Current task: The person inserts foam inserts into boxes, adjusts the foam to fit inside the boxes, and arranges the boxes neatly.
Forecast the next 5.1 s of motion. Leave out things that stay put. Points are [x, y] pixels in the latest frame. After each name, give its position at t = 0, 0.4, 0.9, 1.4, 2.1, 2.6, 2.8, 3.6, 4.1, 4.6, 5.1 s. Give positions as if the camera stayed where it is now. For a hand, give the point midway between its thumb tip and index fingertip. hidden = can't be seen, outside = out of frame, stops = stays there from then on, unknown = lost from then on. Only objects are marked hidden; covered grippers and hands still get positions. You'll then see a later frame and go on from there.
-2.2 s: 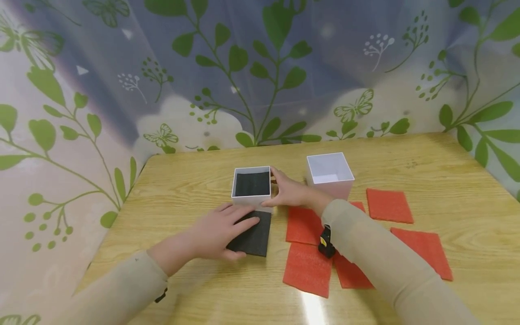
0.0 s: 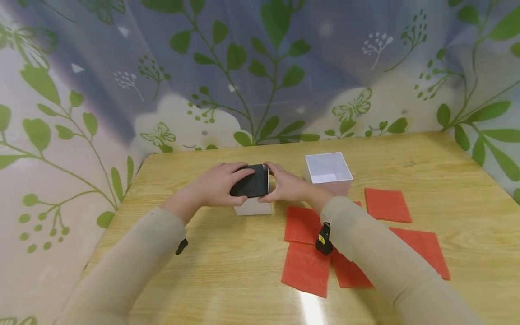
left hand: [252, 183] [252, 181] [255, 182] [256, 181] [239, 177] [242, 177] unknown

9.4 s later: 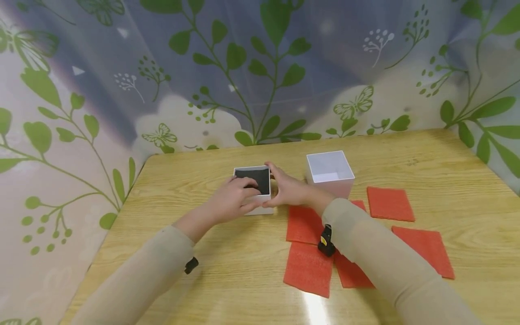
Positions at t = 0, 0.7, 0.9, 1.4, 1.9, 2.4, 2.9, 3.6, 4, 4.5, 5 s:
left hand: [261, 198] [247, 190] [248, 191] [247, 194] [261, 187] [272, 184] [271, 189] [267, 198] [262, 200] [240, 202] [239, 200]

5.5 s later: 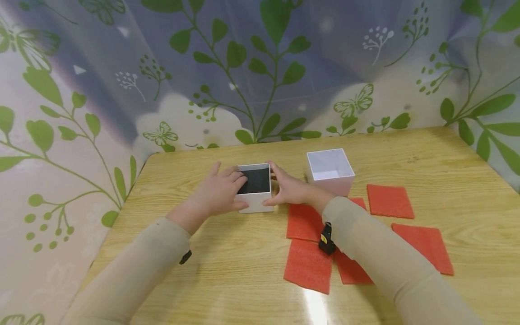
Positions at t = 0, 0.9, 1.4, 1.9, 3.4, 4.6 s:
pink open box: [331, 172] [331, 172] [331, 172] [330, 174] hidden [311, 182]
red foam square: [390, 201] [390, 201] [390, 201] [390, 201] [390, 201] [376, 197]
left hand: [248, 191] [274, 181] [280, 173] [292, 172] unknown
right hand: [264, 179] [283, 169] [340, 145] [341, 153] [335, 173] [373, 198]

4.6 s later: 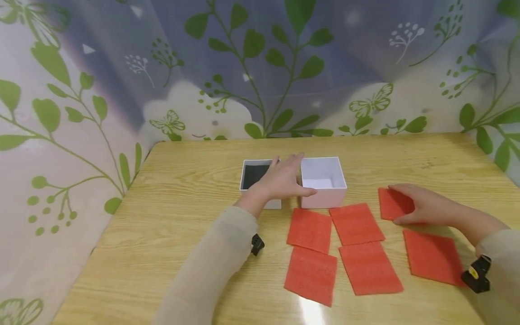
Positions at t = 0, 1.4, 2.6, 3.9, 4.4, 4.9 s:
red foam square: [398, 204] [391, 201] [395, 183] [370, 166] [371, 162] [358, 165]
right hand: [384, 203] [377, 195] [389, 164] [382, 154] [383, 151] [367, 154]

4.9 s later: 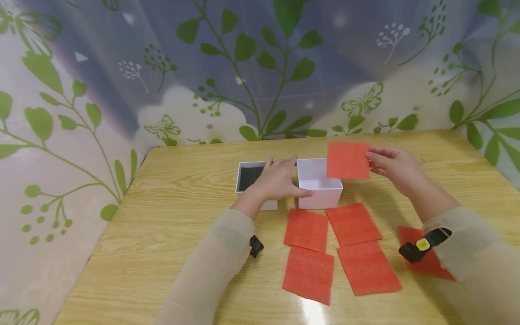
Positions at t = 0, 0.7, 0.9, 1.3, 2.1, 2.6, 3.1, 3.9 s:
red foam square: [349, 161] [326, 171] [324, 171] [321, 170] [319, 171] [318, 173] [317, 175] [311, 178]
right hand: [360, 153] [338, 160] [336, 161] [333, 159] [330, 161] [328, 157] [317, 165] [303, 169]

